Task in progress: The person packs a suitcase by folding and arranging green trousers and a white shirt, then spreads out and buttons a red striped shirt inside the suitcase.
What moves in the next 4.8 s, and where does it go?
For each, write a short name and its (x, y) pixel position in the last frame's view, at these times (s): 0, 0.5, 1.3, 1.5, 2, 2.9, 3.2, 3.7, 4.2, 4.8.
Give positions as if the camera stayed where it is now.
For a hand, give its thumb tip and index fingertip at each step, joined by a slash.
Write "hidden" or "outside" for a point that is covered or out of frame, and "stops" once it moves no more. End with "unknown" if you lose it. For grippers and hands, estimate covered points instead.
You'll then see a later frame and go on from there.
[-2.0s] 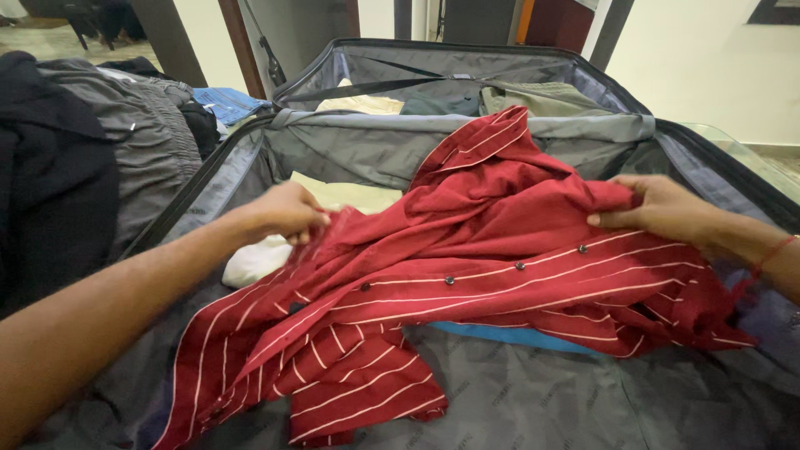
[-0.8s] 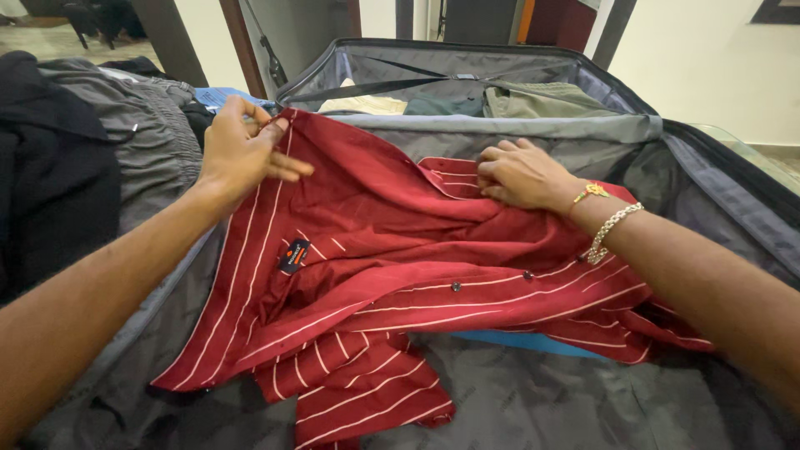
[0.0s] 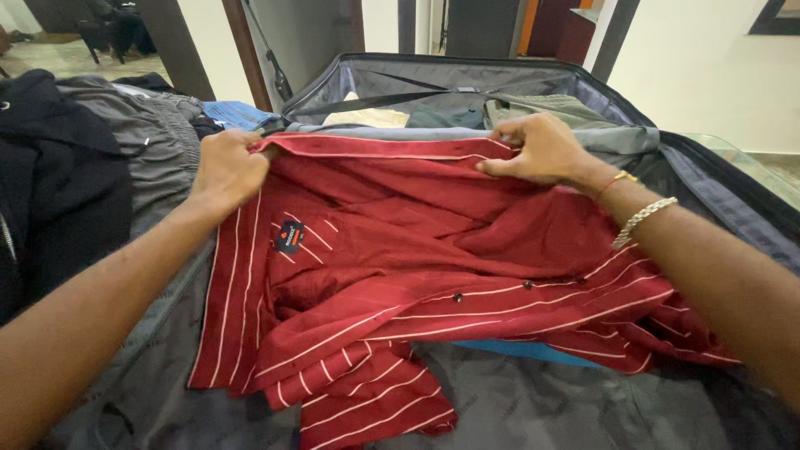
red shirt with white stripes: (438, 262) (454, 245) (459, 263) (450, 269) (452, 296) (434, 302) (405, 319) (414, 325) (417, 331) (436, 320)
left hand: (262, 147)/(266, 142) (251, 132)/(249, 134) (270, 142)/(256, 146) (265, 148)/(250, 141) (297, 160)/(302, 208) (326, 236)/(321, 234) (341, 255)/(358, 215) (357, 245)/(353, 236) (370, 236)/(370, 247) (402, 212)/(411, 204)
right hand: (486, 168)/(498, 151) (663, 120)/(660, 112) (726, 163)/(716, 153) (708, 138)/(697, 136) (678, 183)/(649, 192) (436, 233)/(424, 224) (444, 314)/(431, 306) (489, 329)/(450, 303) (504, 329)/(472, 310) (446, 236)/(428, 196)

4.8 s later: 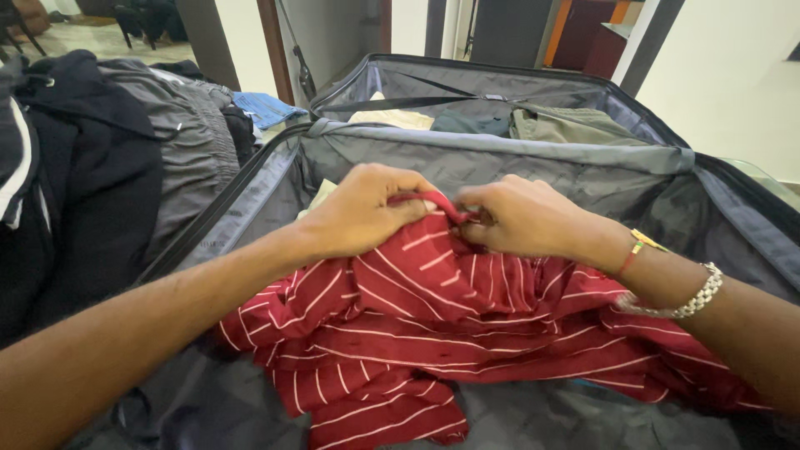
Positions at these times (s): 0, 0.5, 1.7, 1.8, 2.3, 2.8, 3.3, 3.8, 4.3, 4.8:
red shirt with white stripes: (456, 319) (460, 291) (467, 283) (466, 282) (479, 265) (469, 282) (465, 270) (463, 282) (465, 274) (466, 282)
left hand: (427, 211)/(435, 204) (406, 173)/(410, 170) (389, 158)/(398, 146) (391, 158)/(396, 148) (381, 140)/(384, 130) (327, 188)/(332, 191) (322, 179)/(300, 157) (296, 231)/(308, 197) (355, 176)/(333, 163) (391, 146)/(380, 151)
right hand: (466, 237)/(450, 197) (518, 196)/(531, 182) (597, 175)/(583, 153) (606, 167)/(594, 146) (684, 79)/(679, 67) (619, 116)/(606, 117) (541, 77)/(538, 51) (669, 246)/(665, 223) (632, 263)/(644, 234) (641, 266)/(642, 254)

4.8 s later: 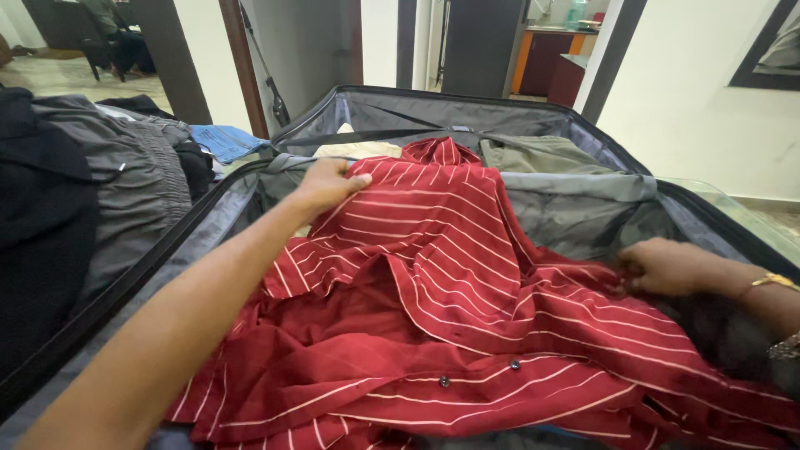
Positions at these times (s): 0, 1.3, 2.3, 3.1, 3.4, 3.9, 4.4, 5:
red shirt with white stripes: (450, 312) (448, 304) (453, 284) (456, 289) stops
left hand: (368, 176)/(357, 181) (273, 168)/(274, 166) (227, 136)/(232, 141) (260, 153)/(267, 149) (282, 174)/(280, 154) (286, 177)/(278, 158) (300, 242)/(317, 212) (287, 323)/(317, 253)
right hand: (626, 288)/(627, 275) (643, 275)/(594, 230) (661, 189)/(655, 187) (659, 197)/(649, 186) (654, 242)/(641, 202) (654, 241)/(651, 210) (599, 292)/(589, 264) (602, 345)/(592, 297)

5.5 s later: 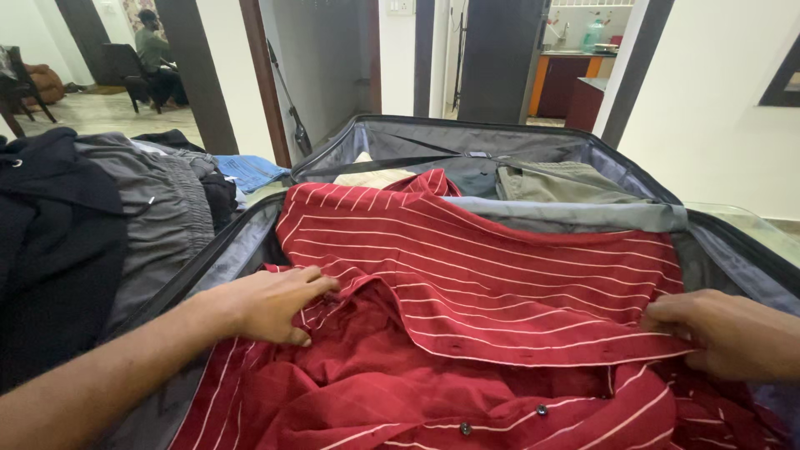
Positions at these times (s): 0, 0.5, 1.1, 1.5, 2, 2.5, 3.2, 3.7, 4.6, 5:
red shirt with white stripes: (469, 328) (468, 323) (470, 338) (469, 339) (459, 344) (466, 351) (467, 354) (457, 354) (457, 343) (459, 340)
left hand: (301, 341)/(338, 284) (294, 299)/(300, 273) (333, 315)/(304, 310) (307, 339)/(305, 311) (307, 308)/(282, 298) (366, 391)/(355, 349) (368, 380)/(390, 366) (321, 342)/(353, 338) (291, 327)/(276, 308) (238, 317)/(250, 279)
right hand: (694, 366)/(653, 341) (720, 318)/(668, 304) (655, 386)/(593, 341) (663, 371)/(615, 348) (660, 400)/(667, 379) outside/(601, 382) outside/(554, 379) (628, 421)/(587, 369) (713, 372)/(698, 351) (720, 396)/(672, 340)

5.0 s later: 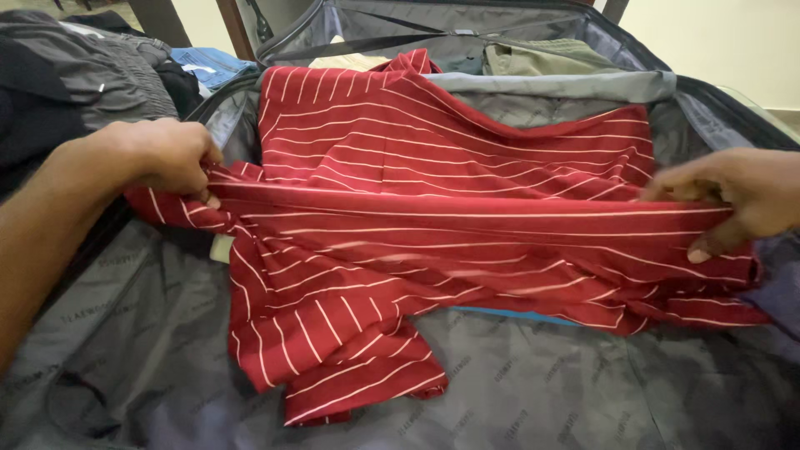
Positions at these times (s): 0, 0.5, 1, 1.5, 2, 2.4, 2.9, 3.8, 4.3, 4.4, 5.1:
red shirt with white stripes: (438, 222) (438, 219) (439, 229) (444, 217) (448, 227) (453, 234) (452, 244) (450, 244) (457, 246) (454, 244) (448, 247)
left hand: (208, 211)/(216, 174) (235, 154)/(240, 143) (223, 229)/(213, 202) (254, 155)/(241, 106) (344, 334)/(349, 299) (273, 304)/(287, 309) (318, 351)/(326, 327) (322, 414)/(359, 359) (349, 269)/(391, 270) (348, 199)/(383, 188) outside
right hand: (681, 256)/(644, 212) (706, 154)/(695, 131) (704, 246)/(709, 234) (689, 194)/(684, 137) (634, 318)/(634, 295) (710, 364)/(693, 342) (635, 364)/(620, 356) (631, 426)/(566, 357) (603, 415)/(562, 369) (592, 405)/(569, 366) (589, 410)/(559, 358)

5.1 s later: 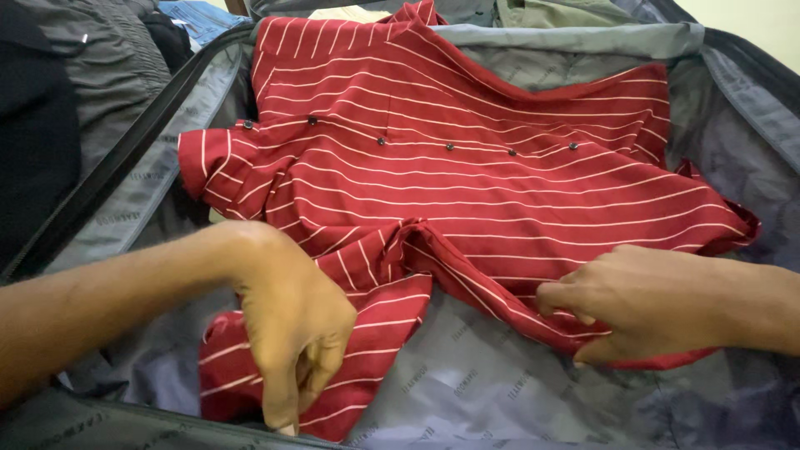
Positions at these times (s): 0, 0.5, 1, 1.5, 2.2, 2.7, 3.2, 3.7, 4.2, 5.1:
red shirt with white stripes: (450, 200) (451, 198) (446, 213) (436, 217) (450, 191) (448, 185) (447, 166) (436, 188) (427, 183) (431, 182)
left hand: (274, 448)/(286, 419) (347, 349)/(371, 315) (311, 196)/(315, 166) (281, 151)/(272, 118) (283, 157)/(304, 135) (255, 162)/(285, 130) (251, 146)/(262, 127) (244, 160)/(278, 128) (232, 168)/(273, 132) (261, 114)/(259, 107)
right hand: (588, 365)/(560, 316) (609, 330)/(577, 310) (536, 307)/(517, 278) (342, 165)/(335, 115) (297, 156)/(299, 146) (291, 171)/(295, 158) (306, 157)/(296, 144) (291, 179)/(289, 153) (286, 170)/(295, 162) (286, 137)/(284, 123)

